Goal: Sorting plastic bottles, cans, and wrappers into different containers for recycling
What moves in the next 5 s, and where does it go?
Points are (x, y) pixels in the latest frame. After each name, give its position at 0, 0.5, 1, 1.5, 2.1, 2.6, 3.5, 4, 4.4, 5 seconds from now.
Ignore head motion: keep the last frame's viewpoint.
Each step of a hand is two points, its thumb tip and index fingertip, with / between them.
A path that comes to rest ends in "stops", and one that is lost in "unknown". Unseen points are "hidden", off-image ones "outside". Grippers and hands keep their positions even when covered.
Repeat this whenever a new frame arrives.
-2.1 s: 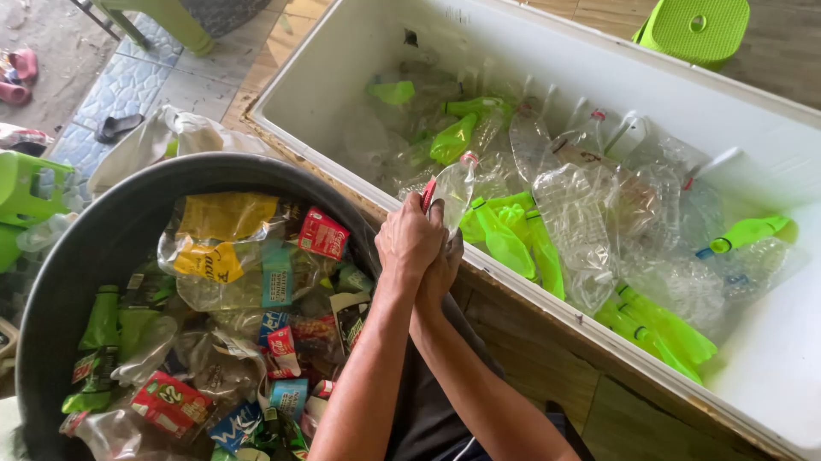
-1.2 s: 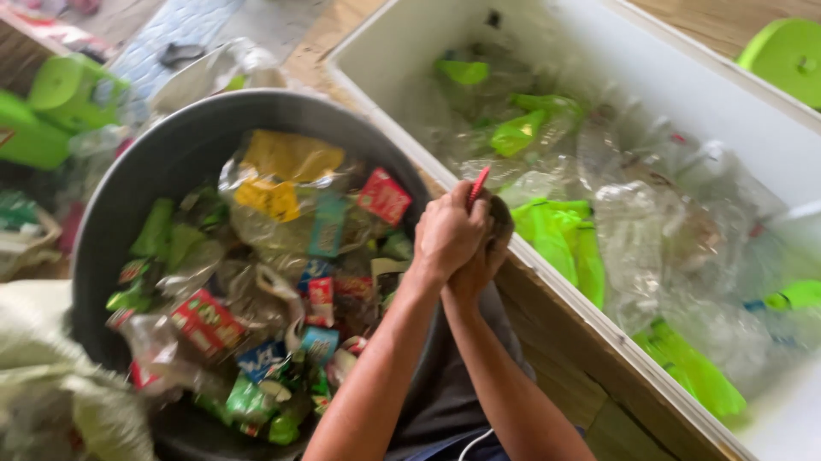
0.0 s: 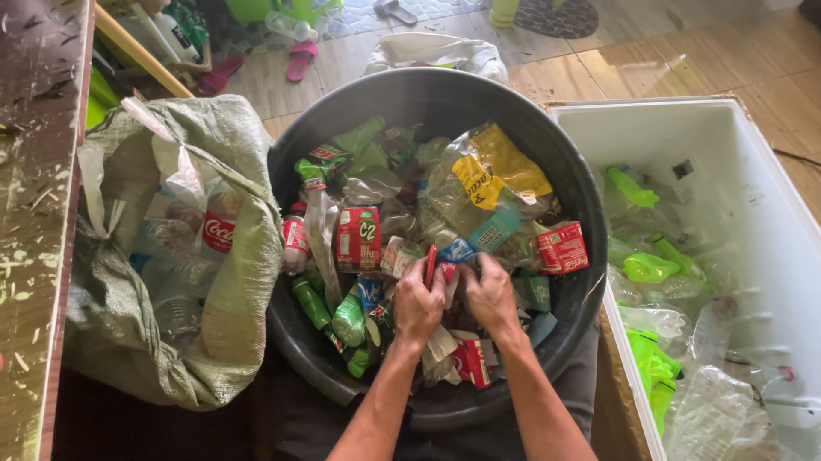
red utility knife: (430, 266) (441, 272) (453, 284) (441, 275) (436, 275) (438, 275) (447, 262) (442, 261) (417, 272) (428, 284)
small clear water bottle: (449, 266) (467, 257) (471, 256) (471, 267) (459, 269) (459, 271) (449, 293) (445, 290) (473, 255) (485, 241)
blue bottle label: (455, 252) (468, 248) (470, 251) (473, 253) (458, 252) (456, 254) (450, 272) (442, 276) (476, 238) (499, 232)
left hand: (443, 270)/(437, 260) (458, 275)/(454, 266) (468, 284)/(466, 267) (450, 278)/(443, 258) (448, 273)/(439, 258) (447, 274)/(440, 256) (442, 269)/(445, 253) (439, 267)/(437, 260) (425, 275)/(418, 264) (441, 280)/(440, 268)
right hand: (461, 266)/(462, 264) (477, 262)/(470, 261) (485, 260)/(474, 245) (481, 273)/(473, 263) (467, 265)/(459, 258) (477, 265)/(461, 260) (462, 277)/(452, 267) (458, 278)/(448, 267) (495, 253)/(497, 234) (485, 266)/(490, 251)

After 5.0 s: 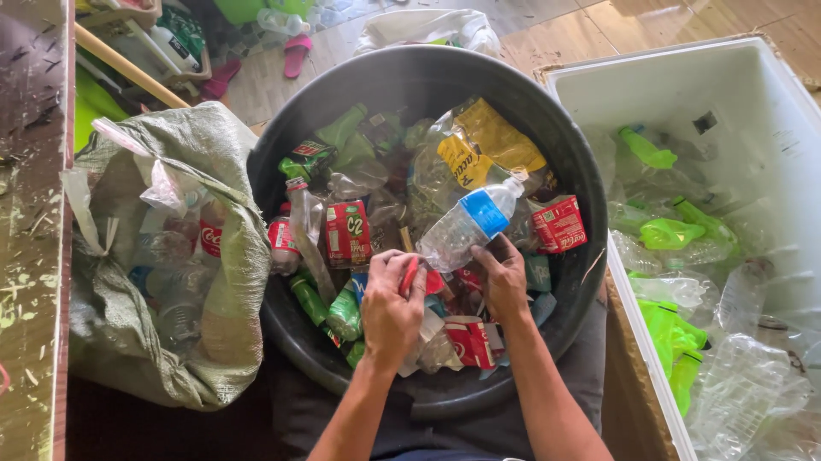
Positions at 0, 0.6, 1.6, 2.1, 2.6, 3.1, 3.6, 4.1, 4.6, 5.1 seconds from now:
red utility knife: (409, 274) (449, 247) (440, 240) (427, 237) (430, 244) (442, 248) (438, 242) (438, 245) stops
small clear water bottle: (471, 223) (446, 237) (442, 256) (442, 255) (445, 252) (444, 243) (442, 245) (445, 252) stops
blue bottle label: (485, 213) (450, 223) (445, 237) (443, 235) (449, 233) (444, 230) (443, 234) stops
left hand: (422, 268)/(421, 257) (454, 248)/(454, 236) (442, 245)/(443, 243) (438, 243)/(439, 245) (447, 242)/(450, 239) (453, 248)/(450, 246) (450, 248)/(450, 246) (448, 252)/(447, 249) (460, 254)/(453, 247) (457, 252)/(448, 243)
right hand: (473, 249)/(477, 233) (449, 255)/(446, 253) (457, 259)/(446, 261) (455, 259)/(445, 256) (467, 246)/(453, 255) (460, 248)/(447, 251) (459, 250)/(446, 252) (452, 250)/(443, 246) (465, 247)/(452, 255) (465, 249)/(454, 261)

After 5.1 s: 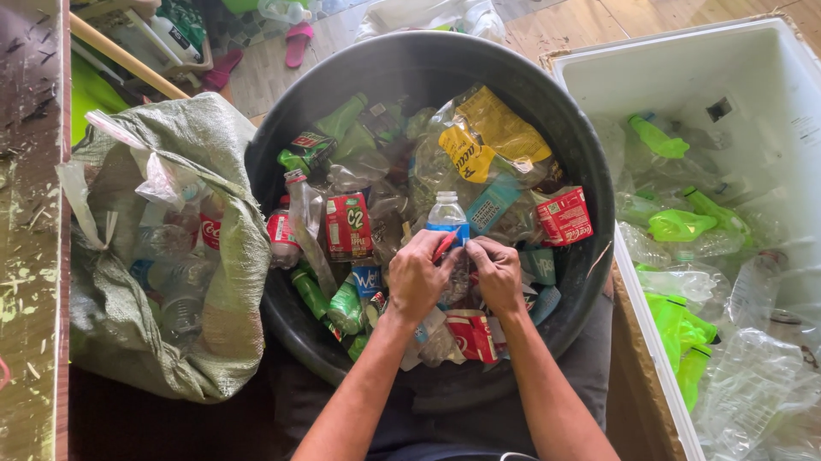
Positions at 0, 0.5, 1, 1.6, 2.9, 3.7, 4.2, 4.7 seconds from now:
red utility knife: (444, 246) (451, 251) (448, 246) (451, 246) (443, 247) (430, 238) (418, 245) (435, 263)
small clear water bottle: (450, 248) (450, 248) (448, 249) (446, 249) (451, 246) (457, 253) (477, 251) (462, 265)
blue bottle label: (448, 233) (448, 232) (444, 230) (443, 230) (454, 234) (460, 238) (461, 250) (461, 248)
left hand: (462, 247)/(454, 238) (461, 252)/(457, 241) (453, 249)/(449, 243) (455, 247)/(453, 245) (452, 244)/(446, 243) (449, 238)/(443, 226) (448, 255)/(440, 247) (467, 263)/(458, 253)
right hand: (471, 244)/(459, 256) (471, 243)/(462, 259) (462, 241)/(453, 255) (463, 242)/(452, 257) (463, 246)/(455, 247) (459, 239)/(455, 239) (490, 221)/(462, 237) (475, 241)/(458, 240)

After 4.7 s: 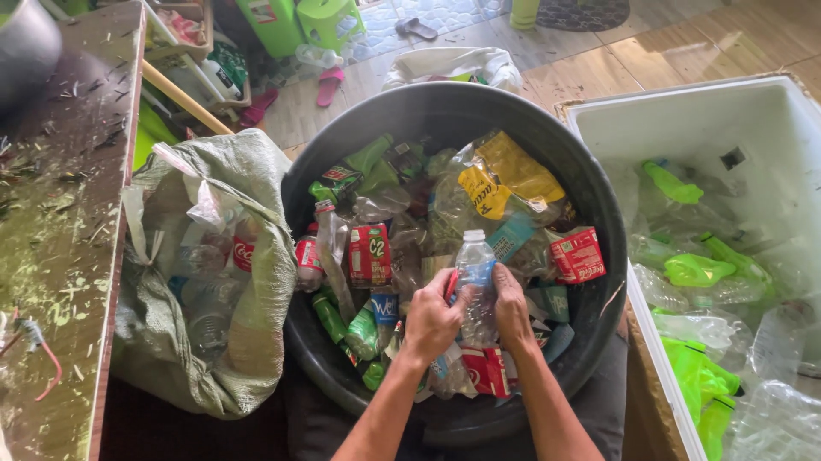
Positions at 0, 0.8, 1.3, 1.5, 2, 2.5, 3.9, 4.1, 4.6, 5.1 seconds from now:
red utility knife: (450, 286) (434, 287) (434, 285) (424, 278) (417, 272) (439, 275) (443, 274) (440, 272) (436, 270) (444, 272)
small clear water bottle: (476, 289) (452, 285) (446, 289) (439, 282) (436, 278) (475, 281) (467, 290) (467, 295) (464, 300) (468, 311)
blue bottle label: (476, 273) (479, 291) (486, 289) (483, 299) hidden hidden hidden hidden hidden hidden
left hand: (481, 287)/(473, 278) (454, 296)/(449, 284) (449, 297)/(441, 272) (441, 287)/(431, 257) (435, 268)/(422, 258) (449, 285)/(450, 267) (467, 274)/(460, 257) (464, 268)/(461, 269) (465, 268)/(459, 277) (470, 274)/(456, 271)
right hand: (490, 267)/(473, 265) (460, 288)/(466, 300) (481, 290)/(475, 268) (470, 284)/(470, 302) (481, 286)/(477, 261) (469, 296)/(460, 288) (473, 289)/(470, 282) (473, 288)/(468, 294) (478, 288)/(470, 300) (477, 287)/(462, 287)

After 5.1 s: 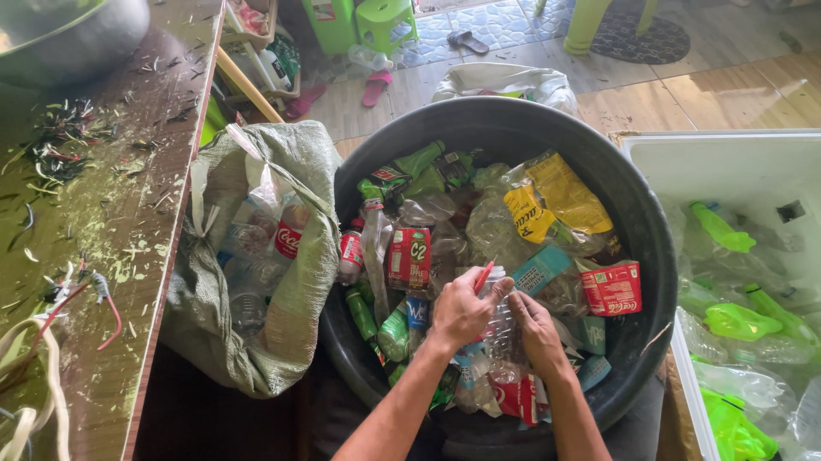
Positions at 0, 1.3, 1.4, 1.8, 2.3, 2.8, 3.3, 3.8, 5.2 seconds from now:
red utility knife: (482, 278) (487, 283) (485, 283) (491, 286) (457, 264) (457, 269) (450, 264) (477, 283) (488, 285)
small clear water bottle: (502, 320) (503, 324) (502, 323) (502, 325) (486, 303) (487, 308) (483, 306) (501, 313) (516, 301)
left hand: (511, 284)/(493, 278) (493, 300)/(493, 276) (503, 298)/(494, 286) (521, 298)/(497, 302) (485, 271)/(475, 264) (486, 273)/(477, 277) (477, 264)/(469, 285) (493, 282)/(489, 316) (502, 288)/(502, 279)
right hand: (513, 297)/(495, 295) (505, 301)/(501, 291) (507, 301)/(502, 293) (512, 304)/(501, 297) (500, 313)/(495, 312) (500, 315)/(494, 311) (492, 328)/(491, 316) (498, 328)/(501, 311) (528, 302)/(513, 282)

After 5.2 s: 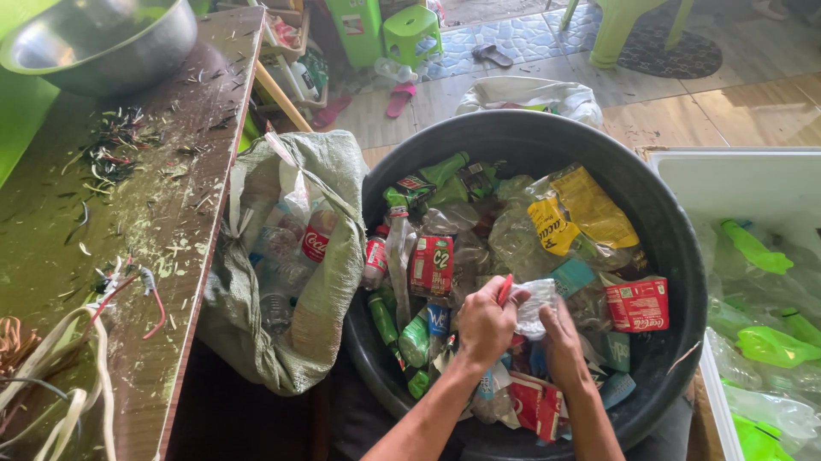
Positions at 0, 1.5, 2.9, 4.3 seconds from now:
red utility knife: (504, 291) (513, 276) (782, 373) (784, 416)
small clear water bottle: (532, 307) (545, 285) (808, 406) hidden
left hand: (519, 294)/(518, 285) (529, 291)/(515, 262) (799, 399)/(780, 366) (776, 438)/(776, 407)
right hand: (544, 309)/(529, 289) (557, 285)/(559, 281) (804, 427)/outside outside

